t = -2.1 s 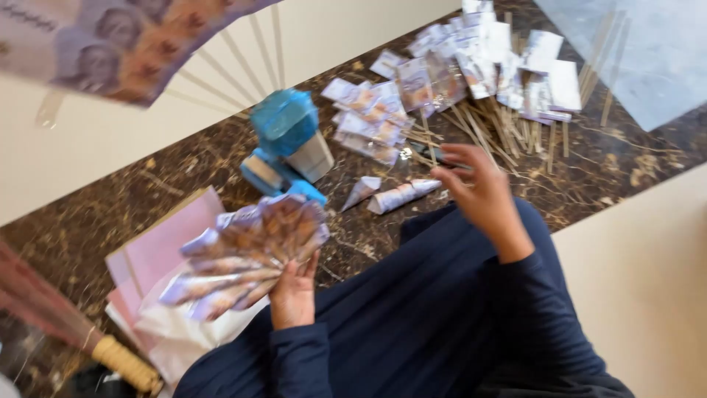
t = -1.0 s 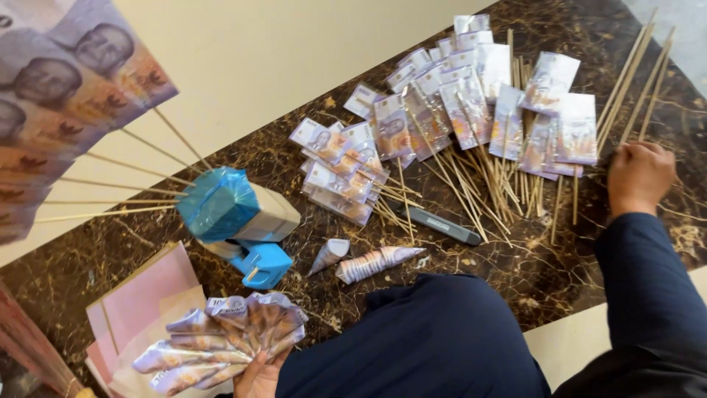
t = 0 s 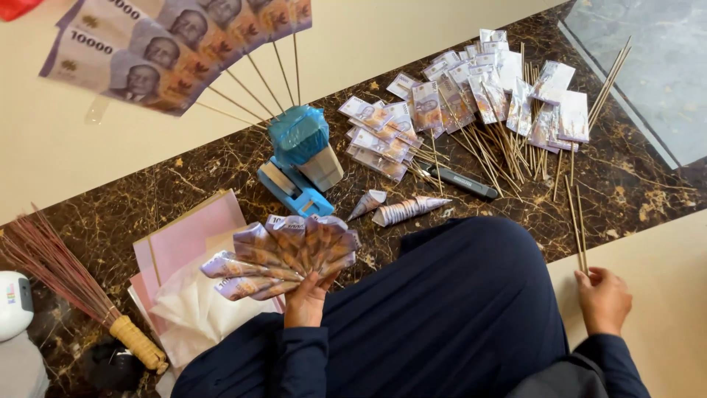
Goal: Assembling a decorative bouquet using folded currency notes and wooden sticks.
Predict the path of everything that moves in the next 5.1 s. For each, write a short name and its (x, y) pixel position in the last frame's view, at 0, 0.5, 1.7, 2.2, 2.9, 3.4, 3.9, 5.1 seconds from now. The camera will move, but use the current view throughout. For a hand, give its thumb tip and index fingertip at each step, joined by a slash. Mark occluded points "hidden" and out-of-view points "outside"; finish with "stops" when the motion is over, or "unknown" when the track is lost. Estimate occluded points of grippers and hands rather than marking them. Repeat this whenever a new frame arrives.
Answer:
fan of rolled banknote cones: (285, 255) (277, 248) (259, 244) (254, 239) (226, 241) (238, 237) (243, 241) (240, 243)
wooden skewer: (574, 230) (551, 249) (561, 186) (309, 299) (258, 354) (264, 354) (267, 351) (262, 346)
wooden skewer: (582, 234) (552, 243) (564, 188) (308, 301) (259, 353) (261, 356) (265, 353) (259, 348)
left hand: (316, 277)/(302, 250) (311, 267)/(297, 242) (294, 263)/(276, 239) (280, 264)/(273, 248) (257, 271)/(240, 252) (269, 271)/(257, 251) (269, 270)/(253, 253) (262, 271)/(254, 257)
right hand: (581, 274)/(593, 274) (561, 274)/(565, 277) (508, 211)/(510, 200) (376, 292)/(364, 275) (357, 334)/(348, 333) (340, 324)/(331, 324) (343, 325)/(335, 330) (340, 323)/(331, 325)

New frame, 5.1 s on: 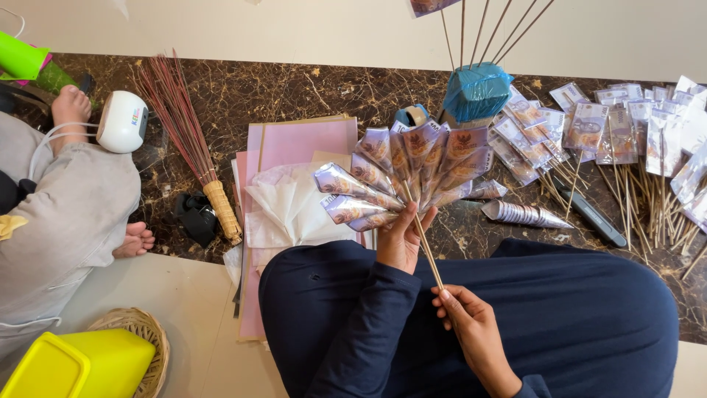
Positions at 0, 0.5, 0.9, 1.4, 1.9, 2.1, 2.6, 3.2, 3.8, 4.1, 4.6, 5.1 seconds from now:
fan of rolled banknote cones: (404, 172) (416, 176) (421, 179) (455, 186) (605, 244) (606, 243) (390, 154) (367, 150) (376, 152) (380, 154) (385, 154) (387, 154)
wooden skewer: (435, 271) (432, 240) (432, 240) (450, 254) (436, 249) (430, 248) (437, 210) (429, 238) (433, 248) stops
wooden skewer: (437, 271) (435, 240) (435, 240) (433, 244) (431, 248) (430, 250) (439, 208) (432, 236) (437, 247) stops
left hand: (411, 208)/(406, 192) (425, 218)/(425, 201) (426, 220)/(425, 200) (462, 226)/(462, 204) (500, 250)/(521, 231) (523, 252)/(527, 240) (428, 196)/(424, 184) (397, 188)/(394, 171) (401, 191)/(395, 173) (404, 191)/(392, 167) (404, 192)/(393, 169) (407, 194)/(400, 174)
right hand: (444, 295)/(431, 291) (442, 270)/(429, 265) (442, 269)/(430, 266) (453, 263)/(440, 252) (471, 249)/(460, 238) (470, 247)/(462, 238) (451, 233)/(444, 230) (448, 256)/(437, 255) (449, 266)/(438, 263) stops

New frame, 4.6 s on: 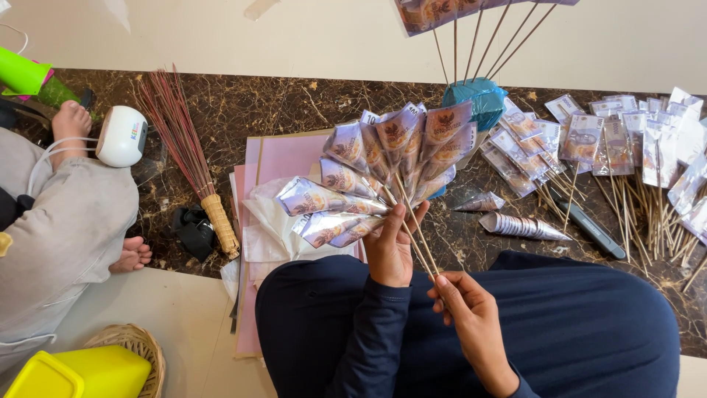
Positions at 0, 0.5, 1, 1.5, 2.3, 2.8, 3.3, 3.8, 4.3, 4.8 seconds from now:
fan of rolled banknote cones: (379, 171) (381, 172) (383, 171) (387, 171) (401, 171) (410, 171) (409, 172) (421, 174) (430, 176) (434, 175)
wooden skewer: (428, 269) (429, 269) (429, 270) (427, 271) (441, 265) (439, 266) (436, 269) (436, 265) (440, 270) (442, 266)
left hand: (398, 210)/(387, 187) (402, 212)/(395, 191) (401, 211)/(388, 184) (404, 210)/(392, 186) (415, 215)/(414, 201) (418, 214)/(425, 209) (414, 214)/(422, 216) (422, 220)/(432, 211) (426, 227)/(429, 208) (429, 224)/(437, 211)
right hand: (442, 283)/(431, 282) (443, 283)/(433, 281) (443, 284)/(432, 282) (439, 288)/(429, 278) (440, 284)/(444, 271) (436, 282)/(440, 267) (432, 274)/(425, 271) (439, 263)/(430, 247) (440, 267)/(428, 252) (439, 265)/(433, 256)

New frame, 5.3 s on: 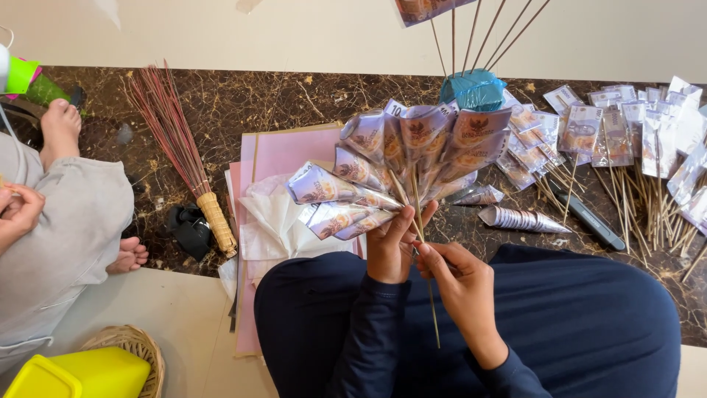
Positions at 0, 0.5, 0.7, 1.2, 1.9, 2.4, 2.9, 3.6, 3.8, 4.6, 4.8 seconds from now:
fan of rolled banknote cones: (402, 166) (396, 164) (393, 165) (397, 164) (366, 164) (383, 162) (349, 159) (335, 159) (328, 157) (340, 159) (337, 158)
wooden skewer: (423, 238) (422, 238) (423, 238) (429, 243) (423, 252) (430, 252) (415, 244) (408, 246) stops
wooden skewer: (426, 258) (423, 254) (425, 253) (432, 256) (512, 257) (448, 233) (447, 267) (519, 195) stops
left hand: (405, 211)/(416, 203) (402, 209)/(409, 199) (401, 211)/(410, 203) (405, 210)/(418, 197) (383, 204)/(393, 207) (397, 206)/(408, 197) (375, 201)/(372, 187) (360, 197)/(369, 206) (357, 198)/(362, 186) (363, 200)/(367, 190) (361, 199)/(366, 192)
right hand: (423, 251)/(418, 250) (421, 249)/(422, 234) (422, 250)/(423, 236) (436, 242)/(426, 240) (530, 239)/(531, 228) (461, 258)/(460, 240) (456, 262)/(439, 260) (465, 276)/(452, 264) (435, 283)/(423, 273) stops

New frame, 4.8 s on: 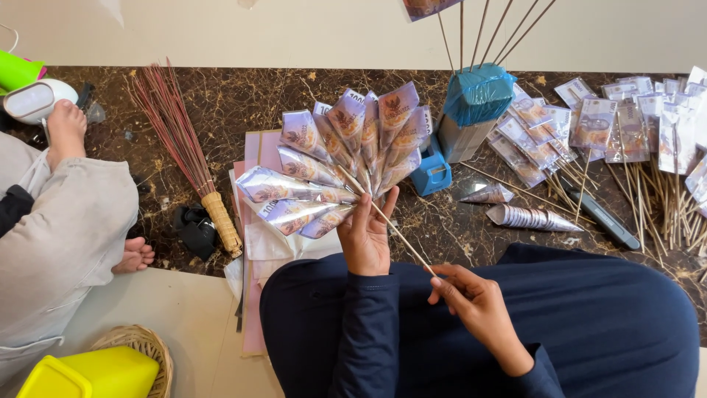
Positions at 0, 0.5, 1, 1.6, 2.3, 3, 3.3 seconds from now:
fan of rolled banknote cones: (338, 158) (322, 157) (422, 255) (418, 246) (456, 205) (471, 218) (478, 221)
wooden skewer: (408, 244) (404, 253) (664, 328) (621, 331) (634, 194) stops
left hand: (363, 199)/(368, 192) (350, 198)/(346, 177) (382, 209)/(363, 179) (427, 215)/(417, 186) (442, 221)/(434, 194) (450, 222)/(444, 201) (455, 222)/(447, 201)
right hand: (436, 284)/(429, 272) (440, 301)/(432, 292) (647, 319)/(641, 305) (543, 301)/(586, 291) (533, 212)/(544, 195) (545, 208)/(550, 195) (542, 211)/(546, 196)

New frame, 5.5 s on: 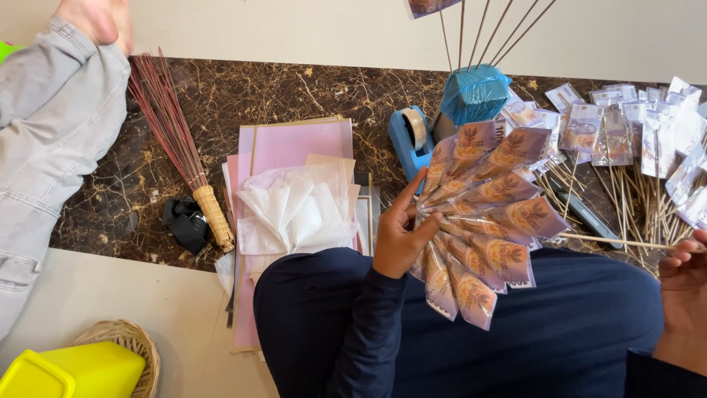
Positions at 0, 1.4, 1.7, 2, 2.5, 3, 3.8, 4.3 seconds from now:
wooden skewer: (613, 241) hidden (618, 249) (605, 247) (583, 248) (594, 247) (557, 233) (473, 223)
left hand: (438, 219)/(423, 169) (450, 226)/(430, 169) (442, 226)/(427, 168) (434, 225)/(423, 167) (430, 226)/(418, 167) (431, 223)/(433, 173) (442, 218)/(442, 197) (433, 213)/(441, 215)

